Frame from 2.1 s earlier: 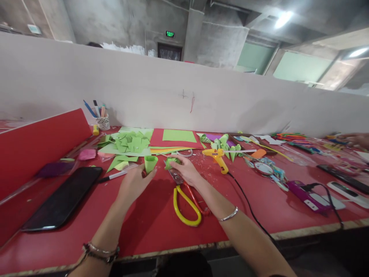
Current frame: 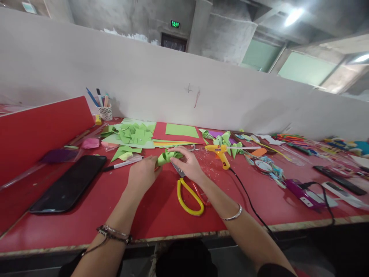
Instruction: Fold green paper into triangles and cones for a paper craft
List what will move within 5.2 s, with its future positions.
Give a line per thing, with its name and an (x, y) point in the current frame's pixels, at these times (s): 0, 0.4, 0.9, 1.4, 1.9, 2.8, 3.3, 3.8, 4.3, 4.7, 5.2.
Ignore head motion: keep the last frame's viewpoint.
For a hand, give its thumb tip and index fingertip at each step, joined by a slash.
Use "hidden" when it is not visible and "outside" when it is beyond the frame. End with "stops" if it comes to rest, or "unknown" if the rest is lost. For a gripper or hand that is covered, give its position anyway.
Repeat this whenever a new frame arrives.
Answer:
left hand: (161, 166)/(156, 167) (161, 167)/(156, 168) (162, 166)/(157, 168) (162, 167)/(159, 168) (161, 167)/(160, 162) (165, 169)/(161, 168) (164, 170)/(161, 168) (164, 168)/(164, 165) (166, 168)/(164, 164) (166, 168)/(163, 169) (166, 169)/(163, 171)
right hand: (171, 159)/(168, 151) (175, 154)/(174, 148) (173, 157)/(168, 155) (173, 158)/(169, 157) (174, 157)/(169, 152) (173, 160)/(169, 158) (173, 161)/(170, 159) stops

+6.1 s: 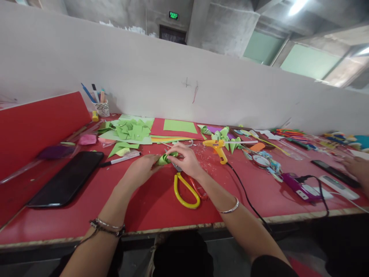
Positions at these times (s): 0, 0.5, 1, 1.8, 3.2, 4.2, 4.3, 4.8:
green paper cone: (163, 160) (163, 160) (163, 158) (160, 158) (159, 156) (155, 160) stops
left hand: (163, 165)/(160, 167) (162, 165)/(159, 168) (161, 164)/(158, 165) (158, 164)/(157, 160) (159, 162)/(159, 159) (158, 164)/(156, 163) (158, 164)/(156, 162) (161, 165)/(160, 160)
right hand: (168, 157)/(166, 156) (167, 157)/(166, 156) (170, 155)/(167, 151) (170, 156)/(167, 152) (169, 157)/(165, 154) (163, 164)/(158, 160) (163, 164)/(158, 161) (169, 161)/(161, 162)

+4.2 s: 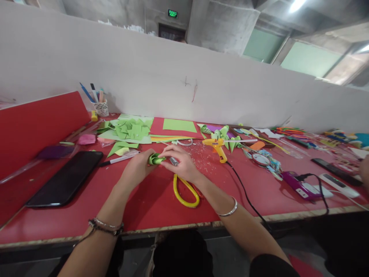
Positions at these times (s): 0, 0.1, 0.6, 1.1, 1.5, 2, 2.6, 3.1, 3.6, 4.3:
green paper cone: (154, 159) (153, 159) (155, 158) (156, 157) (157, 155) (159, 156) (158, 157) (158, 158) (154, 152) (169, 149)
left hand: (158, 163)/(155, 162) (158, 163)/(155, 162) (160, 164)/(159, 159) (161, 163)/(160, 145) (163, 162)/(162, 157) (161, 163)/(162, 157) (161, 164)/(162, 156) (161, 163)/(162, 158) (164, 160)/(160, 161) (161, 164)/(161, 155)
right hand: (162, 163)/(157, 159) (162, 163)/(157, 160) (168, 161)/(160, 161) (171, 158)/(164, 158) (170, 152)/(166, 144) (169, 151)/(164, 146) (168, 153)/(163, 149) (168, 154)/(163, 151) (162, 163)/(159, 147) (164, 157)/(166, 149)

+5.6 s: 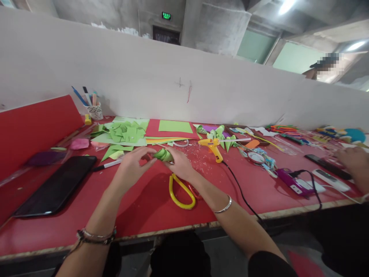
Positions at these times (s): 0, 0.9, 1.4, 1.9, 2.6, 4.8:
left hand: (156, 158)/(157, 154) (157, 160)/(162, 159) (157, 159)/(161, 154) (152, 154)/(155, 155) (155, 156)/(157, 150) (62, 208)/(94, 204)
right hand: (163, 161)/(161, 154) (161, 166)/(164, 165) (161, 162)/(159, 155) (159, 161)/(155, 152) (162, 159)/(160, 153) (164, 164)/(162, 160)

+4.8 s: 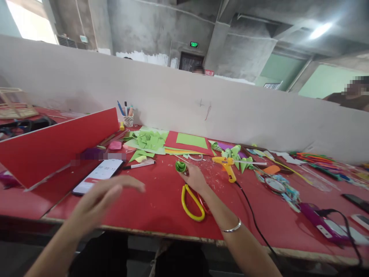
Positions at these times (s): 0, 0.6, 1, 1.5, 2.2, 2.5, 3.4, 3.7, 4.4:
green paper cone: (181, 167) (180, 167) (175, 171) (171, 179) (173, 175) (168, 172) (170, 173) (176, 171) (180, 169)
right hand: (180, 172)/(179, 169) (179, 173)/(179, 172) (177, 175)/(176, 169) (175, 181)/(170, 172) (172, 183)/(171, 182) (171, 185)/(173, 181) (169, 183)/(166, 173) (171, 178)/(174, 167) (172, 175)/(173, 168)

